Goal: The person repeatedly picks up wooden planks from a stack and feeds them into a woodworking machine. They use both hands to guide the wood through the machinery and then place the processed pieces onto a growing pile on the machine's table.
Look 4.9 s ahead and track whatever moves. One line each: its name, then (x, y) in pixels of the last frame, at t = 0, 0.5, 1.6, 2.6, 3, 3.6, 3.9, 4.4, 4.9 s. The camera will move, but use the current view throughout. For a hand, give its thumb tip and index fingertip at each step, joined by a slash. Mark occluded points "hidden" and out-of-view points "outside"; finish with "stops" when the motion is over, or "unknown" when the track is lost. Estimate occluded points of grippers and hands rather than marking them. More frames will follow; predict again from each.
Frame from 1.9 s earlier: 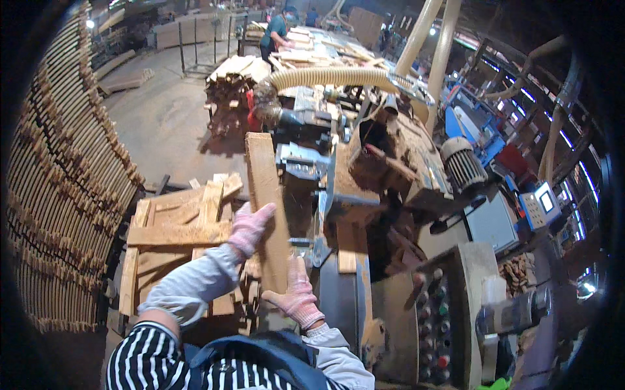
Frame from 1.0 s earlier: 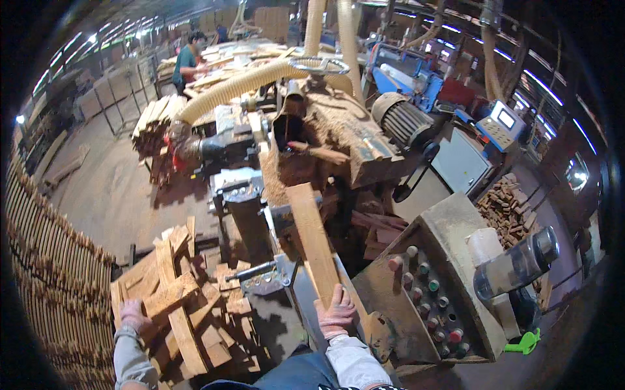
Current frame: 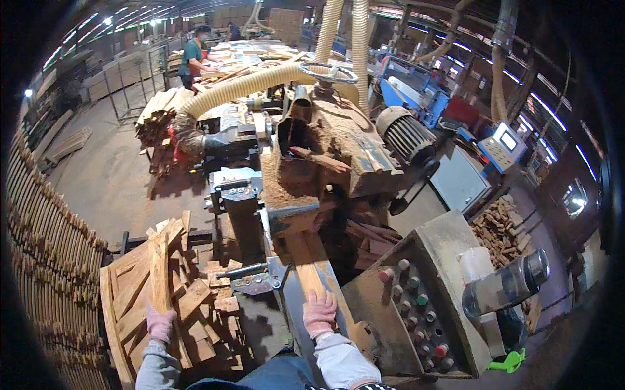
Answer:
pair of wooden planks: (311, 276) (269, 303) hidden hidden hidden hidden hidden hidden hidden
pair of wooden planks: (159, 278) (192, 327) (283, 260) (279, 302) hidden hidden hidden hidden hidden
pair of wooden planks: (112, 327) (112, 327) (136, 285) (188, 275) (313, 329) (316, 249) (313, 283) (327, 295) (319, 283)
pair of wooden planks: hidden (143, 272) (143, 272) (143, 272) (143, 272) (153, 256) (154, 264) (162, 285) (208, 295)
left hand: (169, 313)/(143, 295) (232, 324)/(211, 301) (136, 330)/(120, 307) (201, 293)/(185, 275) (185, 286)/(171, 269) (147, 280)/(143, 274) (150, 316)/(141, 296) (162, 316)/(146, 293) (210, 285)/(207, 277)
right hand: (303, 304)/(311, 290) (248, 361)/(254, 331) (301, 317)/(323, 297) (276, 316)/(280, 293) (314, 389)/(334, 368) (315, 312)/(333, 299) (320, 338)/(338, 321) (327, 341)/(340, 328) (249, 329)/(254, 300)

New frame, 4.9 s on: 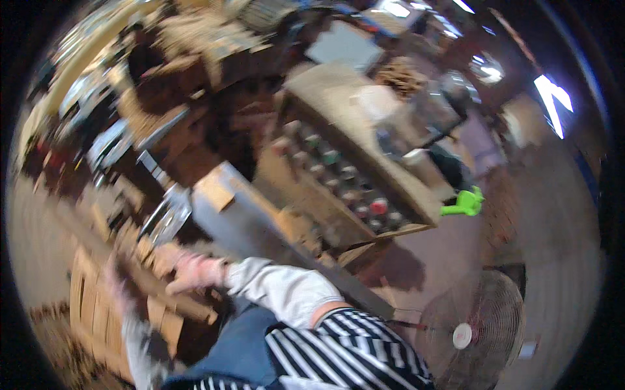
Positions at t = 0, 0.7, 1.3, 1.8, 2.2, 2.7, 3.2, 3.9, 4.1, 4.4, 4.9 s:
pair of wooden planks: (132, 268) (263, 237) (232, 244) hidden hidden hidden hidden hidden hidden hidden hidden
pair of wooden planks: (131, 319) (127, 308) (94, 294) (95, 302) (92, 245) (285, 250) (232, 160) (273, 242) (240, 219) (221, 195) hidden
pair of wooden planks: hidden (109, 367) (109, 367) (109, 367) (109, 367) (109, 367) (118, 367) (162, 372) (169, 373) (158, 359) (185, 267)
left hand: (121, 258)/(117, 252) (144, 354)/(119, 348) (127, 316)/(103, 327) (119, 328)/(104, 324) (127, 274)/(110, 268) (113, 334)/(100, 345) (112, 365)/(117, 368) (154, 387)/(166, 381) (164, 389)/(176, 385) (144, 368)/(147, 362) (192, 289)/(195, 286)
right hand: (175, 282)/(164, 246) (286, 286)/(303, 262) (275, 291)/(284, 265) (193, 283)/(193, 261) (183, 281)/(168, 252) (307, 317)/(314, 291) (244, 241)/(260, 217) (296, 302)/(304, 282) (265, 274)/(266, 252) (215, 234)/(217, 213) (246, 322)/(229, 292)

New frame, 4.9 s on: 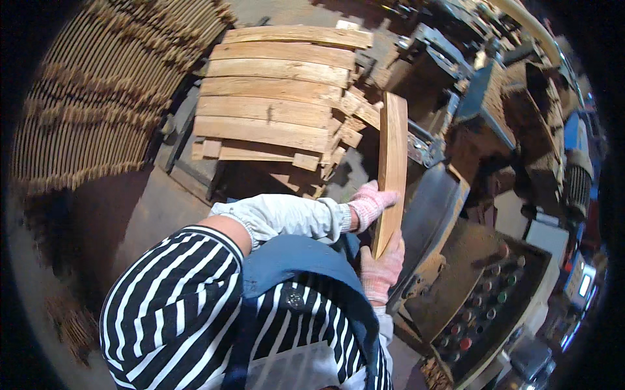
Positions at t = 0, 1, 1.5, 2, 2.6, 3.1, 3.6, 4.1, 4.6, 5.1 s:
pair of wooden planks: (393, 173) (455, 160) (418, 227) (447, 194) (452, 178) hidden hidden hidden hidden hidden
pair of wooden planks: (261, 134) (261, 107) (263, 107) (340, 108) (408, 249) (483, 209) (439, 204) (445, 199) (461, 176) hidden
pair of wooden planks: (283, 53) (283, 53) (283, 53) (283, 53) (283, 53) (324, 48) (300, 75) (312, 37) (424, 119) (425, 243)
pair of wooden planks: (270, 90) (270, 90) (270, 90) (270, 90) (270, 90) (270, 90) (270, 90) (270, 90) (270, 90) (275, 101)
left hand: (395, 193)/(390, 192) (260, 114)/(257, 115) (263, 109)/(259, 109) (344, 116)/(336, 115) (320, 43)/(307, 24) (311, 45)/(298, 49) (278, 86)/(275, 69) (297, 45)/(292, 39) (421, 133)/(411, 130) (278, 108)/(285, 84)
right hand: (366, 250)/(400, 230) (419, 215)/(447, 220) (383, 267)/(403, 268) (409, 185)/(432, 169) (363, 293)/(390, 297) (427, 237)/(450, 244) (393, 254)/(420, 255) (419, 227)/(438, 227) (386, 210)/(426, 188) (378, 288)/(402, 292)

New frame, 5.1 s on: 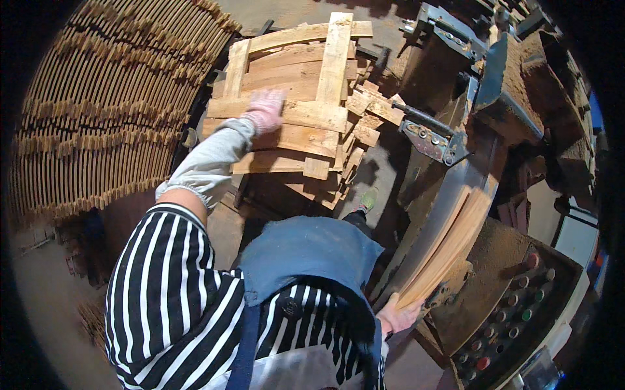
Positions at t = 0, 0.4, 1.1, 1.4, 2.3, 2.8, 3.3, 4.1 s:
pair of wooden planks: (449, 249) (521, 164) (454, 222) (472, 195) hidden hidden hidden hidden
pair of wooden planks: (278, 112) (283, 128) (294, 100) (291, 72) (449, 244) (507, 174) (423, 251) (465, 180)
pair of wooden planks: (331, 83) (331, 83) (331, 83) (331, 83) (331, 83) (343, 79) (267, 71) (294, 124)
left hand: (284, 118)/(288, 92) (271, 147)/(286, 115) (262, 136)/(257, 98) (297, 96)/(281, 68) (329, 28)/(319, 21) (347, 69)/(320, 48) (272, 90)/(254, 69) (302, 108)/(300, 96)
right hand: (399, 296)/(424, 300) (463, 212)/(489, 221) (410, 274)/(429, 271) (445, 221)/(462, 213) (402, 286)/(425, 292) (456, 208)/(486, 219) (383, 289)/(411, 289) (393, 159)/(410, 135)

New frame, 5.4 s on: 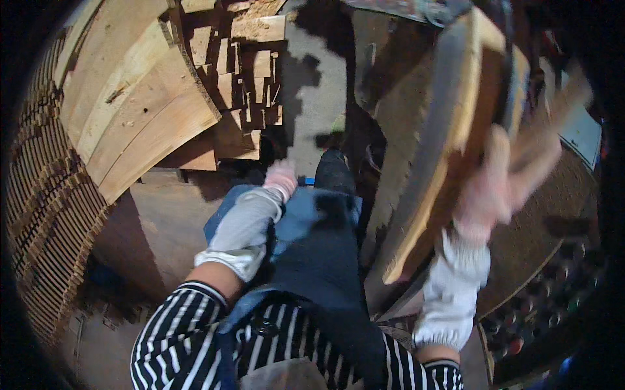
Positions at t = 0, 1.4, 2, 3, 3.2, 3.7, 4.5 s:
pair of wooden planks: (537, 136) (518, 191) hidden (500, 112) (491, 230) hidden hidden
wooden plank: (161, 146) (161, 146) (161, 146) (116, 119) (148, 181) (388, 280) (501, 123)
knotted pale wooden plank: (122, 90) (122, 90) (122, 90) (122, 90) (122, 90) (122, 90) (94, 55)
left hand: (294, 180)/(294, 170) (340, 156)/(336, 152) (196, 166)/(162, 132) (121, 136)/(109, 109) (149, 168)/(143, 155) (370, 248)/(394, 266) (89, 88)/(79, 58)
right hand: (509, 152)/(530, 119) (411, 247)/(444, 257) (475, 172)/(525, 194) (463, 139)/(476, 132) (341, 200)/(391, 142) (373, 281)/(410, 279) (425, 208)/(475, 208)

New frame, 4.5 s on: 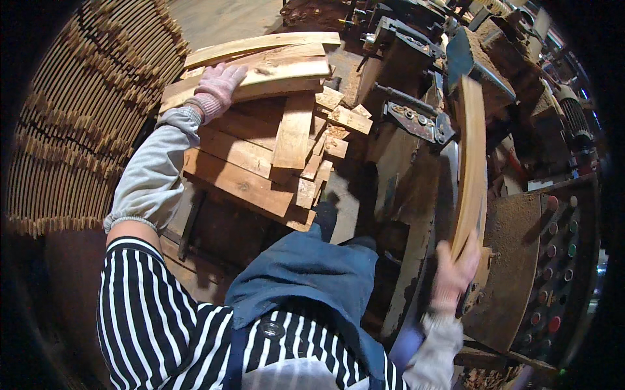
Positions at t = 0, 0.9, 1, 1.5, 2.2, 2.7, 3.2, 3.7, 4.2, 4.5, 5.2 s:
knotted pale wooden plank: (249, 78) (351, 109) (392, 108) (451, 252) (484, 137) (462, 199) (459, 165) hidden hidden hidden hidden
wooden plank: (262, 43) (262, 43) (262, 43) (262, 43) (278, 42) (280, 46) (402, 98) (455, 248) (474, 160) (477, 156) hidden
reddish wooden plank: (246, 83) (246, 83) (246, 83) (246, 83) (246, 83) (246, 83) (246, 83) (253, 95) (284, 73) (368, 61) (498, 253)
left hand: (227, 94)/(241, 69) (354, 110)/(376, 102) (409, 144)/(434, 141) (384, 65)/(390, 47) (265, 55)/(259, 44) (258, 60)/(254, 44) (414, 88)/(412, 94) (238, 111)/(249, 79) (274, 85)/(275, 57) (393, 71)/(386, 46) (331, 118)/(310, 81)
right hand: (445, 248)/(475, 230) (436, 173)/(450, 151) (416, 221)/(451, 176) (401, 336)/(438, 326) (456, 211)/(487, 201) (443, 268)/(456, 255) (413, 196)/(428, 160) (420, 325)/(435, 314) (458, 179)/(467, 169) (399, 149)/(421, 127) (438, 303)/(472, 299)

